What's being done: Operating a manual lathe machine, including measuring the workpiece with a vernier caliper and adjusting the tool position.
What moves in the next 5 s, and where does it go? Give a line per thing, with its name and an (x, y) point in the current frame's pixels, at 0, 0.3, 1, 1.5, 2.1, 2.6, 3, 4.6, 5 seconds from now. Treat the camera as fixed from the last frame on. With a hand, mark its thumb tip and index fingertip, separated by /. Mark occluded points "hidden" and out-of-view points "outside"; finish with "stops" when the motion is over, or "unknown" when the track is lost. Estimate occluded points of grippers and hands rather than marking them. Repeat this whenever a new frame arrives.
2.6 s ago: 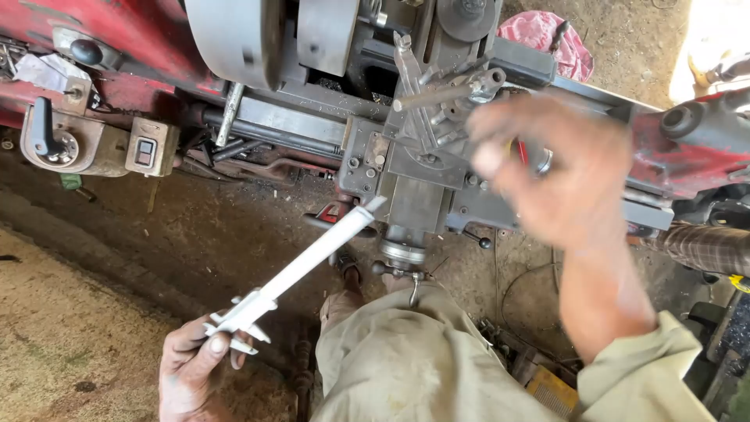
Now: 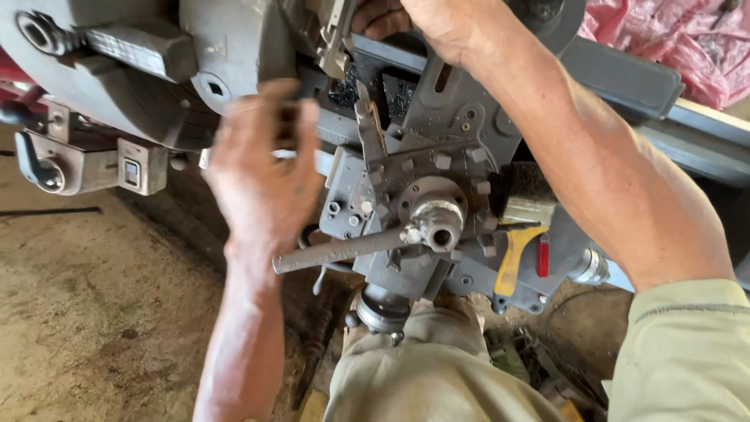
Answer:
steel vernier caliper: hidden (336, 10) (340, 14) (343, 15) (344, 15) (344, 17) (347, 17) (344, 26) (342, 26)
left hand: (292, 96)/(280, 86) (331, 70)/(322, 85) (329, 74)/(324, 93) (331, 75)/(324, 92) (332, 73)/(326, 91) (335, 74)/(326, 93) (337, 74)/(327, 89) (339, 80)/(330, 83) (339, 80)/(330, 88)

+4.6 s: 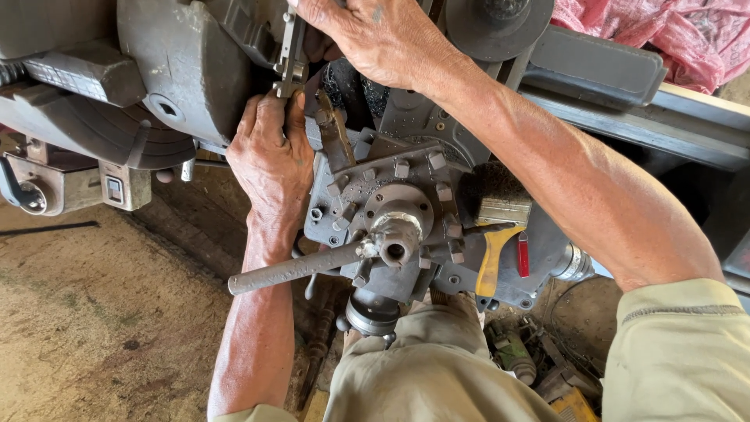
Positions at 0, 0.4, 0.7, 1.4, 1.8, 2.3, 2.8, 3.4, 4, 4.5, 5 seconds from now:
steel vernier caliper: (293, 41) (292, 41) (293, 41) (293, 40) (297, 41) (298, 43) (298, 40) (267, 65) (249, 107) (246, 101) (241, 114)
left hand: (296, 94)/(288, 98) (297, 94)/(289, 102) (298, 93)/(290, 101) (297, 94)/(292, 101) (298, 93)/(294, 102) (299, 94)/(294, 101) (300, 98)/(297, 108) (66, 258)/(111, 229) (77, 270)/(122, 228) (78, 268)/(106, 223) (82, 302)/(103, 249)

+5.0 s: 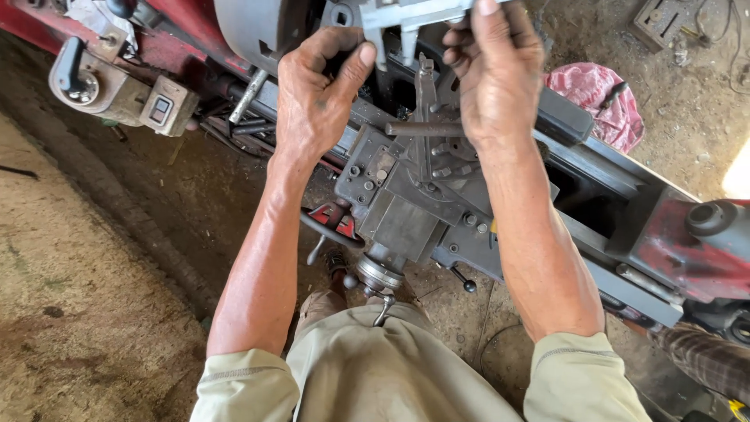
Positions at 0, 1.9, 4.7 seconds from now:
steel vernier caliper: (439, 9) (536, 198) (536, 198)
black rotary switch lever: (69, 66) (69, 58) (54, 70)
left hand: (368, 53)/(367, 39) (69, 46)/(52, 42) (316, 223)/(308, 212)
right hand: (487, 2)/outside (403, 301)/(407, 301) (355, 270)/(360, 293)

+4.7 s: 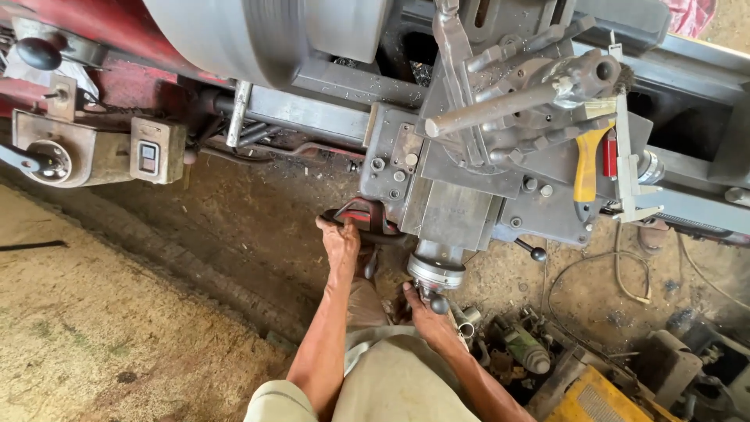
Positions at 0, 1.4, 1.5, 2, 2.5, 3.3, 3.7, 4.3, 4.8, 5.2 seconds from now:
left hand: (346, 222)/(334, 212) (351, 215)/(345, 220) (348, 218)/(342, 222) (332, 226)/(334, 220) (337, 230)/(338, 213) (334, 235)/(334, 222) (333, 227)/(333, 221) (338, 220)/(331, 224) (339, 221)/(330, 220) (331, 224)/(332, 223)
right hand: (407, 282)/(417, 298) (437, 293)/(416, 299) (441, 288)/(419, 294) (442, 289)/(391, 283) (434, 284)/(400, 302) (459, 291)/(437, 306) (426, 309)/(431, 316) (419, 298)/(428, 306) (388, 283)/(390, 286) (370, 299)/(381, 300)

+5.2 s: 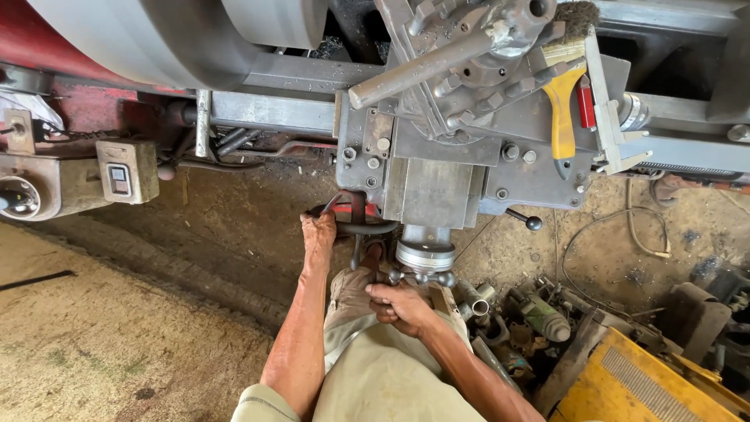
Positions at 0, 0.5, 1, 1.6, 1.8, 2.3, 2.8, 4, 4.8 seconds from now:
right hand: (366, 292)/(377, 292) (411, 309)/(410, 313) (418, 288)/(427, 295) (380, 285)/(397, 286) (372, 291)/(385, 288) (422, 290)/(418, 300) (424, 285)/(429, 306) (413, 298)/(406, 312) (377, 276)/(374, 298)

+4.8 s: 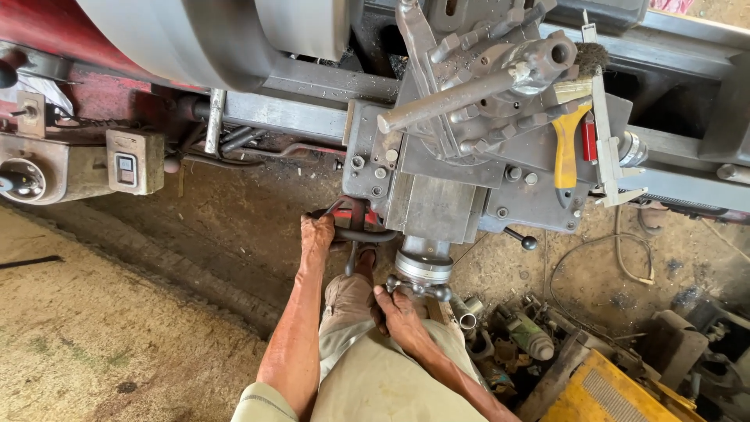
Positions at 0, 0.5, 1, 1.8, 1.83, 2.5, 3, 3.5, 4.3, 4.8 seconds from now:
right hand: (377, 286)/(372, 308) (382, 299)/(378, 323) (402, 309)/(399, 335) (421, 289)/(419, 312) (419, 289)/(418, 312) (376, 288)/(374, 315) (403, 312)/(402, 337) (437, 305)/(433, 324) (394, 280)/(394, 307) (381, 291)/(379, 319)

